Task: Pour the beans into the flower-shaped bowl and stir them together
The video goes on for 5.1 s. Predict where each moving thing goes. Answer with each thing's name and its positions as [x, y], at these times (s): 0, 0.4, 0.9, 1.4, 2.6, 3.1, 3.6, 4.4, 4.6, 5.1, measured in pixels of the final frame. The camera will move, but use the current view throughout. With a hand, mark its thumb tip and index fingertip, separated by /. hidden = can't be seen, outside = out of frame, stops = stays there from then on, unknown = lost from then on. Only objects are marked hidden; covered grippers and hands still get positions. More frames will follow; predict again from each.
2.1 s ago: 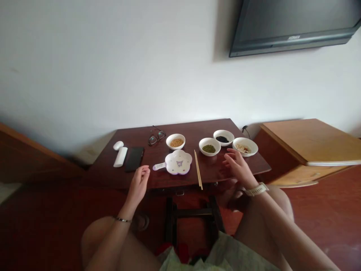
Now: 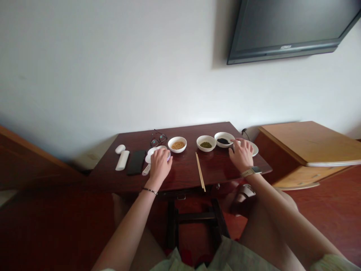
pair of wooden chopsticks: [200, 171] [200, 171] [183, 177] hidden [179, 165] [179, 165] [179, 165] [184, 155] [191, 152] [192, 154]
white bowl of yellow soybeans: [177, 145] [178, 143] [183, 142] [189, 142] [209, 156] [211, 158] [217, 158] stops
white bowl of pale mixed beans: [252, 149] [252, 149] [252, 149] [252, 149] [234, 155] [234, 156] [238, 155] stops
left hand: [171, 157]/[171, 153] [182, 149]/[183, 151] [188, 147]/[189, 150] [192, 148]/[193, 151] [216, 166]/[218, 169] [205, 148]/[203, 143] [208, 147]/[211, 142] [192, 161]/[188, 154] [201, 154]/[193, 148] [160, 164]/[156, 158]
right hand: [231, 148]/[230, 141] [204, 172]/[201, 165] [182, 167]/[180, 163] [176, 169]/[172, 165] [235, 164]/[234, 163] [233, 145]/[232, 139] [234, 145]/[233, 141] [250, 152]/[254, 143] [253, 152]/[258, 143] [257, 151]/[262, 143]

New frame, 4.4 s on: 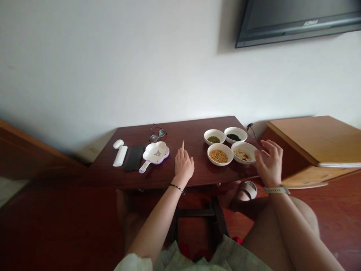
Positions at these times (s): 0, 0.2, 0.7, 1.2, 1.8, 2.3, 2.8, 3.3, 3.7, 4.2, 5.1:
flower-shaped bowl with handle: [156, 153] [156, 153] [156, 153] [164, 151] [172, 151] stops
pair of wooden chopsticks: [183, 152] [191, 149] stops
left hand: [192, 158]/[187, 150] [202, 152]/[193, 145] [158, 162]/[153, 155] [158, 164]/[159, 156] [161, 173]/[160, 163] [160, 173]/[161, 166] [160, 173]/[162, 165] [160, 174]/[162, 166] [155, 168]/[159, 164] [155, 162]/[159, 161] [165, 160]/[166, 165]
right hand: [256, 152]/[261, 141] [259, 151]/[266, 142] [264, 150]/[269, 141] [253, 158]/[256, 150] [212, 173]/[208, 172] [211, 173]/[208, 173] [211, 173]/[208, 173] [211, 173]/[208, 173] [211, 173]/[208, 173] [212, 173]/[209, 173] [230, 160]/[233, 158]

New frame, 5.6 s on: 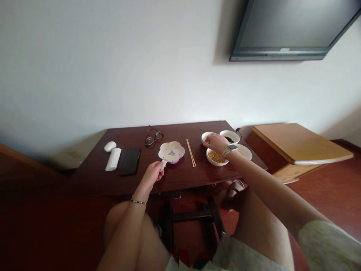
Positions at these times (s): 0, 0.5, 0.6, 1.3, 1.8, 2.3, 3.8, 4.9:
white bowl for green mung beans: [209, 139] [209, 138] [207, 137] [172, 144] [167, 146] [169, 146] [196, 137] [202, 138]
right hand: [203, 144]/[207, 143] [202, 145]/[204, 141] [203, 142]/[206, 141] [175, 149]/[178, 152] [169, 147]/[172, 150] [173, 144]/[176, 148] [198, 139]/[200, 141] [203, 142]/[204, 143]

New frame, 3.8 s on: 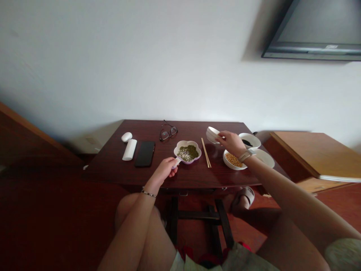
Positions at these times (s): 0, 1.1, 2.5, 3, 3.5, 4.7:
right hand: [216, 138]/[218, 140] [220, 142]/[220, 143] [243, 164]/[241, 159] [244, 163]/[242, 159] [245, 162]/[243, 159] [247, 162]/[246, 159]

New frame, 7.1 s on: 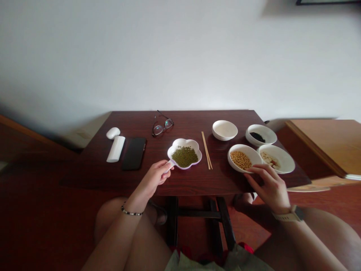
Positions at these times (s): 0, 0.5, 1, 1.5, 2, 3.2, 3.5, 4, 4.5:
left hand: [174, 164]/[173, 170] [174, 165]/[173, 171] [175, 165]/[174, 172] [176, 167]/[175, 173] [178, 167]/[178, 174] [192, 170]/[195, 164] [192, 169]/[194, 164] [197, 168]/[195, 157] [201, 167]/[197, 155]

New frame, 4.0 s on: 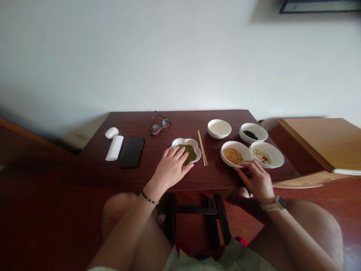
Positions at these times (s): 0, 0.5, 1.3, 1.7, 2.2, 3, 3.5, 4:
white bowl of yellow soybeans: [236, 154] [236, 154] [236, 157] [235, 158] [231, 163] [201, 156] [194, 152] [193, 150]
left hand: [193, 164]/[191, 154] [197, 164]/[193, 153] [174, 162]/[171, 165] [179, 165]/[176, 171] [177, 164]/[174, 168] [172, 159]/[173, 163] stops
right hand: [238, 170]/[239, 166] [237, 170]/[239, 166] [238, 172]/[239, 168] [237, 174]/[238, 171] [236, 181]/[236, 178] [209, 164]/[210, 162] [201, 154]/[201, 151] [195, 151]/[197, 147]

